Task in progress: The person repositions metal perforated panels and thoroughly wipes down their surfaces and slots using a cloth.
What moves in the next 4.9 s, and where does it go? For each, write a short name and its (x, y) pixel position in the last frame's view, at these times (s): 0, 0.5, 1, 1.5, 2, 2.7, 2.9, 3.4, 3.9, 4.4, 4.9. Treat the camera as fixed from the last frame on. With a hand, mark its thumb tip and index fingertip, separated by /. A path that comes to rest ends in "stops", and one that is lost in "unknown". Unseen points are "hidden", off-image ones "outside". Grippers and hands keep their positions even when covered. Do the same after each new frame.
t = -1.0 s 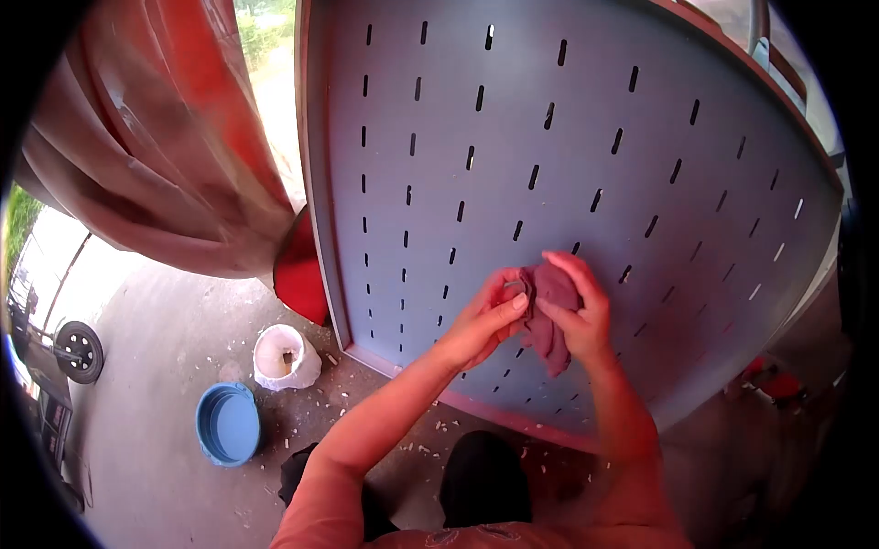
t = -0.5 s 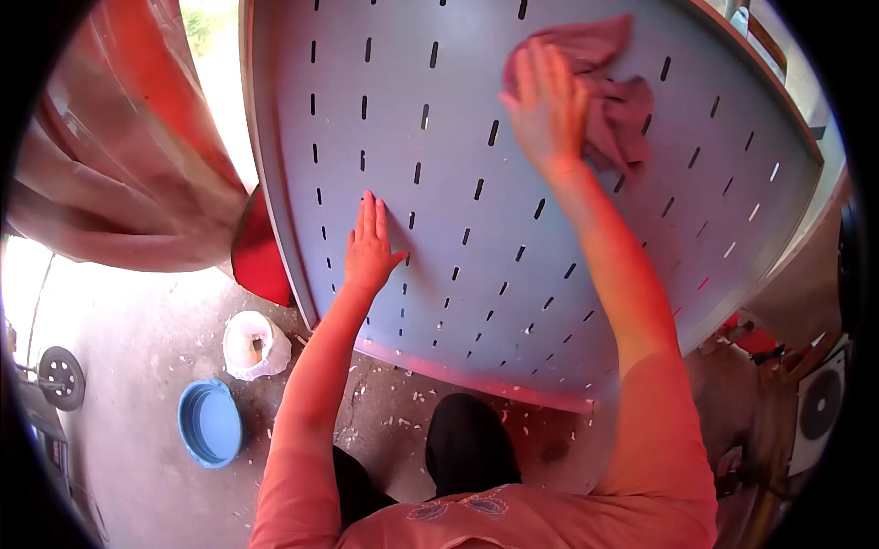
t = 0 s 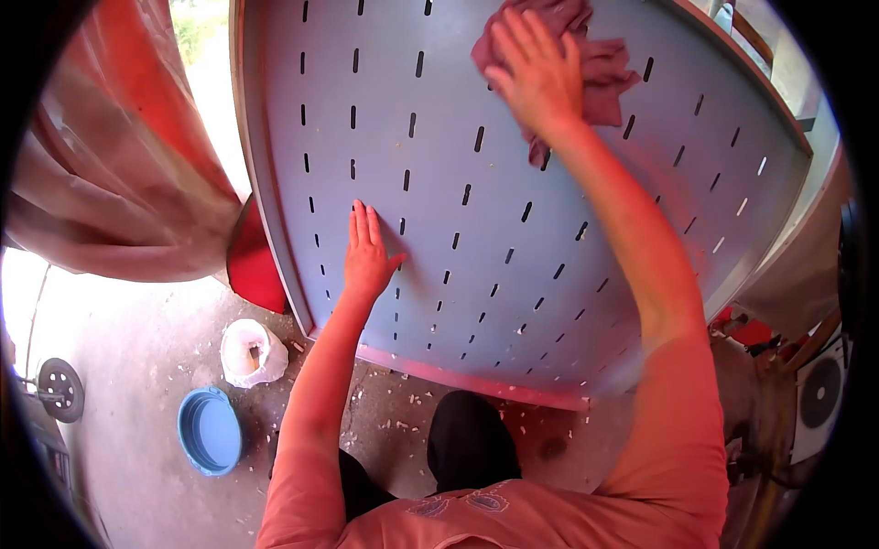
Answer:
maroon cloth: (560, 69) (682, 124) (686, 138) (688, 142) (687, 145) (686, 137) stops
left hand: (398, 256)/(367, 207) (422, 222)/(431, 192) (534, 184)/(552, 155) (538, 190)/(557, 162) (533, 196)/(551, 171) (551, 124)/(570, 98) (555, 126)/(574, 98) (558, 128)/(570, 99) (556, 131)/(572, 100) (531, 116)/(541, 82) (483, 105)/(499, 77)
right hand: (489, 68)/(491, 32) (672, 87)/(692, 63) (676, 102)/(696, 80) (683, 106)/(708, 82) (682, 114)/(704, 85) (678, 107)/(696, 83) stops

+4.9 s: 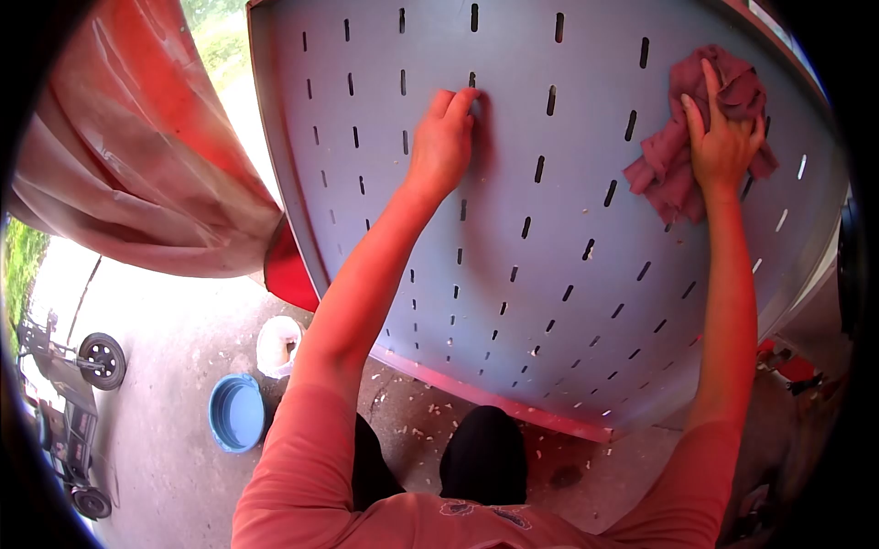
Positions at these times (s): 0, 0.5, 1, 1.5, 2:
maroon cloth: (700, 132) (701, 133) (674, 87) (635, 53) (630, 69)
left hand: (461, 117)/(474, 86) (457, 119)/(469, 91) (427, 335)/(415, 333) (389, 370)/(383, 369) (384, 367)/(382, 354)
right hand: (689, 95)/(704, 63) (688, 95)/(704, 63) (625, 29)/(676, 11) (564, 31)/(585, 1) (581, 46)/(581, 4)

